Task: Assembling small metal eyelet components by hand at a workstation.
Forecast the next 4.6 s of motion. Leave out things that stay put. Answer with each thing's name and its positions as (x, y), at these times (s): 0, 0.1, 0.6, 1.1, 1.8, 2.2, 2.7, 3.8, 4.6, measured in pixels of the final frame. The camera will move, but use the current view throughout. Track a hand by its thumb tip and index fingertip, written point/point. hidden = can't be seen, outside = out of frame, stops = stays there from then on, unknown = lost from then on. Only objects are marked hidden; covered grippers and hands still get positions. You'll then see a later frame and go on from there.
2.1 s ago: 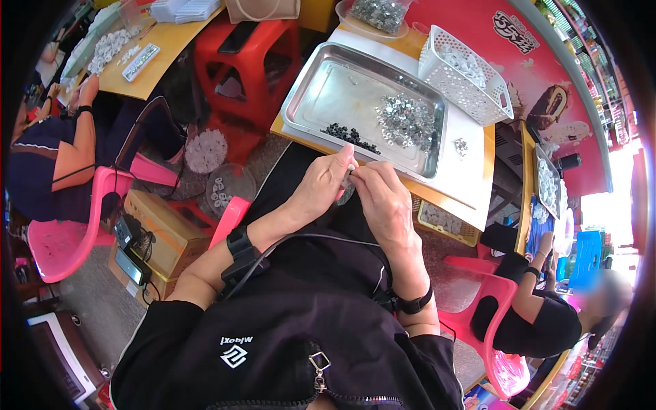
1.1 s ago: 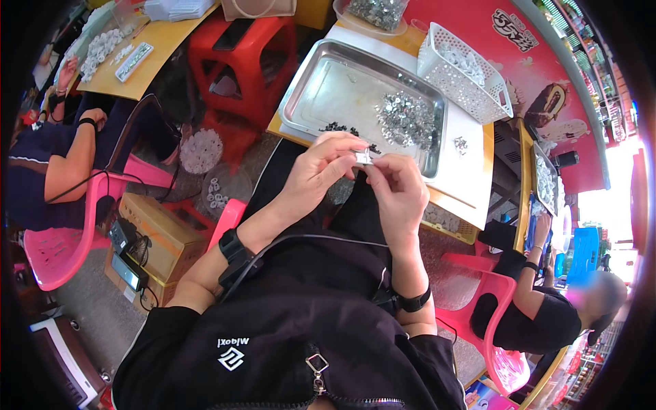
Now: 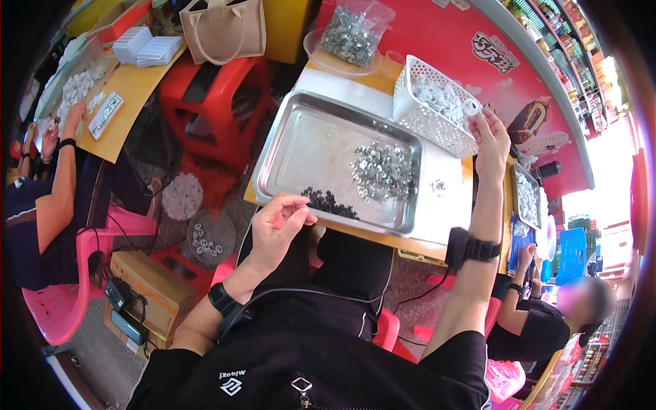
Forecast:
stainless steel tray: (340, 162) (340, 162) (339, 167) (329, 183) (327, 184) (342, 167) (342, 160) stops
white round plastic housing: hidden hidden (388, 120) (388, 120) (379, 122) (331, 135) hidden (336, 226) (332, 219)
white round plastic housing: hidden hidden (379, 116) (379, 116) (375, 113) (334, 122) (307, 154) stops
left hand: (300, 209)/(306, 200) (294, 198)/(299, 190) (258, 181)/(254, 164) (240, 197)/(238, 182) (248, 197)/(247, 185) (267, 176)/(267, 167) (305, 184)/(310, 164) (328, 215)/(335, 214) (321, 209)/(335, 202)
right hand: (472, 116)/(472, 110) (461, 115)/(466, 107) (412, 177)/(420, 171) (410, 178)/(416, 166) (375, 122)/(374, 117) (335, 127)/(331, 128) (316, 172)/(315, 174) (395, 198)/(393, 192) (378, 201)/(372, 193)

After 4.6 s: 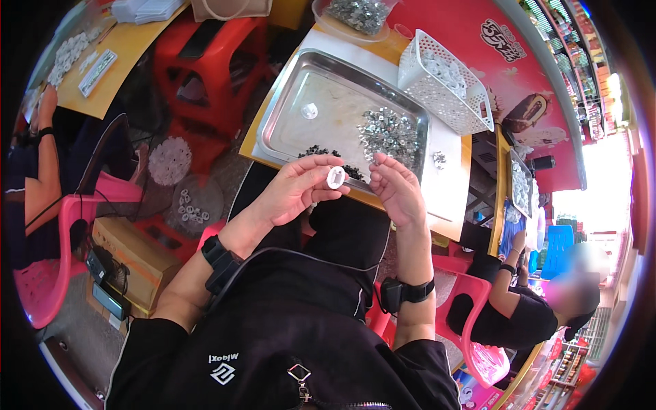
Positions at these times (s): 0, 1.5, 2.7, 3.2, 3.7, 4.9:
white round plastic housing: (335, 177) (332, 175) (338, 176) (316, 159) (310, 153) (326, 168)
small silver metal piece: (375, 163) (334, 173) hidden hidden hidden hidden
left hand: (323, 167)/(338, 161) (324, 168)/(336, 163) (325, 172)/(341, 166) (302, 154)/(319, 148) (293, 149)/(313, 141) (310, 162)/(328, 157)
right hand: (382, 164)/(376, 156) (337, 189)/(335, 175) (339, 189)/(341, 170) (360, 147)/(362, 139) (339, 150)/(340, 149) (359, 158)/(353, 152)

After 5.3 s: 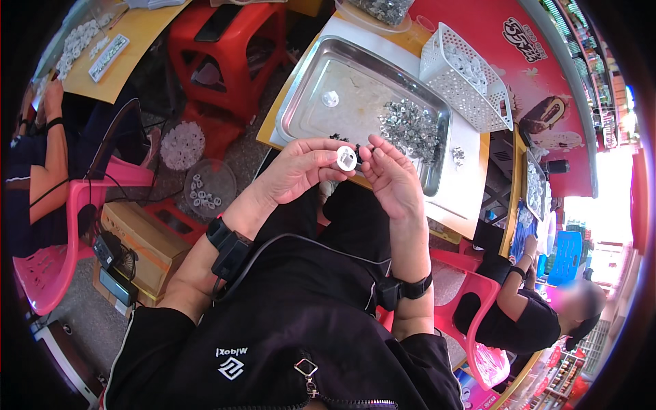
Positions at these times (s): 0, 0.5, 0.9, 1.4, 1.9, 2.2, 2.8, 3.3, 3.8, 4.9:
white round plastic housing: (346, 159) (353, 168) (355, 179) (353, 183) (354, 180) (353, 180) (351, 181) (366, 171) (360, 178) (339, 179)
small black plastic pin: (372, 149) (364, 165) (356, 173) (354, 179) (358, 175) (355, 174) (352, 176) hidden hidden hidden
left hand: (331, 151)/(349, 147) (338, 157)/(352, 155) (343, 162)/(357, 165) (345, 166)/(358, 168) (347, 164)/(357, 167) (344, 164)/(354, 165) (344, 165)/(353, 168) (353, 174)/(356, 166) (350, 178)/(351, 171) (332, 141)/(350, 178)
right hand: (380, 149)/(374, 141) (373, 165)/(372, 158) (364, 179)/(364, 170) (364, 181)/(364, 172) (366, 178)/(368, 172) (363, 180)/(364, 172) (358, 180)/(363, 172) (369, 174)/(372, 167) (362, 180)/(371, 180) (349, 179)/(350, 169)

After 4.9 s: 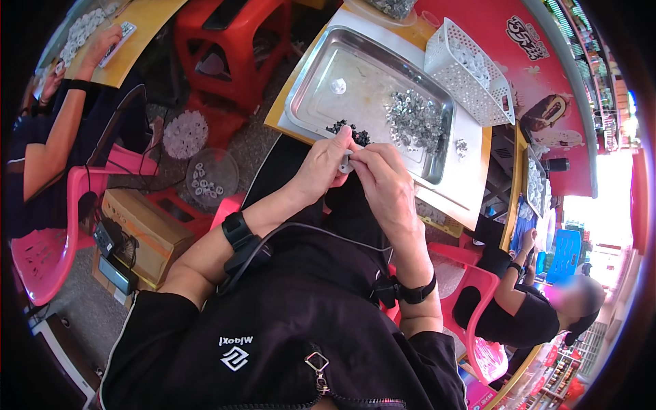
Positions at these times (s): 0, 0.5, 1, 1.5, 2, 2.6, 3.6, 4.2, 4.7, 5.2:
white round plastic housing: (346, 163) (345, 170) (354, 155) (378, 154) (378, 160) (373, 162) (346, 169) (362, 155) (373, 156) (374, 151)
left hand: (341, 125)/(357, 162) (345, 136)/(351, 170) (347, 132)/(359, 149) (366, 159)/(368, 146) (362, 168)/(366, 160) (361, 164)/(364, 154) (344, 136)/(349, 171) (356, 139)/(369, 148) (361, 162)/(361, 152) (362, 159)/(361, 151)
right hand: (356, 163)/(359, 152) (355, 170)/(351, 161) (358, 157)/(362, 150) (380, 165)/(390, 162) (380, 171)/(391, 167) (376, 171)/(385, 165) (356, 166)/(356, 161) (369, 155)/(370, 153) (378, 164)/(387, 160) (380, 159)/(387, 155)

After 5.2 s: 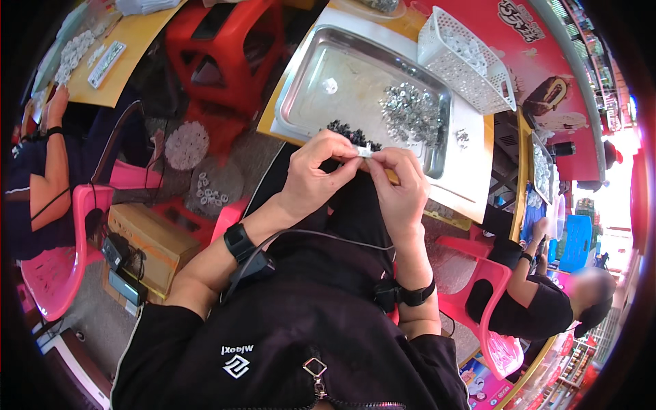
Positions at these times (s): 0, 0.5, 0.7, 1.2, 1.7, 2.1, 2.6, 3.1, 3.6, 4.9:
white round plastic housing: (329, 86) (329, 86) (329, 86) (346, 101) (349, 137) (352, 151) (351, 148) (353, 145) (355, 149) (355, 154)
small silver metal piece: hidden hidden hidden hidden hidden hidden hidden (407, 144) (357, 147) hidden
left hand: (353, 161)/(350, 153) (309, 128)/(320, 131) (288, 117)/(304, 122) (311, 113)/(328, 113) (344, 144)/(347, 121) (343, 156)/(350, 139) (344, 157)/(347, 139) (340, 146)/(353, 133) (339, 144)/(355, 138) (341, 145)/(358, 144)
right hand: (371, 159)/(378, 155) (449, 58)/(458, 48) (341, 82)/(344, 72) (345, 108)/(353, 96) (360, 145)/(365, 133) (362, 151)/(360, 148) (403, 144)/(407, 142) (410, 142)/(407, 140) (361, 156)/(364, 147) (360, 170)/(359, 154)

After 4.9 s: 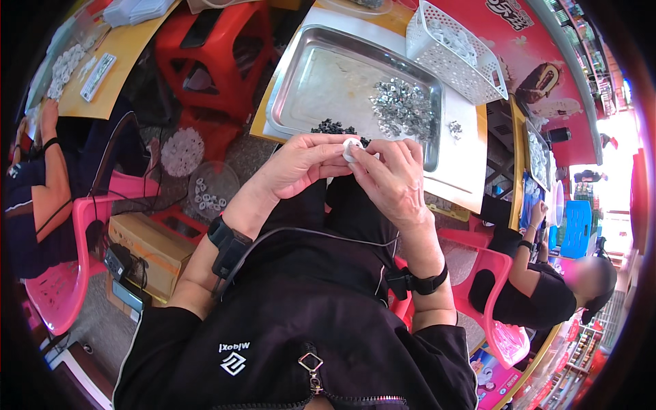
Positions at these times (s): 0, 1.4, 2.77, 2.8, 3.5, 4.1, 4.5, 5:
white round plastic housing: (352, 150) (330, 126) (331, 129) (332, 130) (345, 142) (355, 159) (353, 166) (350, 165)
small black plastic pin: hidden hidden hidden hidden (392, 130) (367, 153) (355, 159) (351, 158)
left hand: (338, 141)/(355, 139) (314, 122)/(335, 120) (313, 122)/(333, 117) (313, 123)/(333, 118) (328, 134)/(348, 131) (341, 142)/(356, 151) (342, 145)/(356, 157) (341, 147)/(352, 158)
right hand: (358, 165)/(356, 149) (391, 129)/(392, 118) (373, 136)/(375, 130) (373, 136)/(374, 130) (399, 131)/(396, 126) (371, 156)/(372, 147) (362, 164)/(363, 152) (355, 160)/(359, 152)

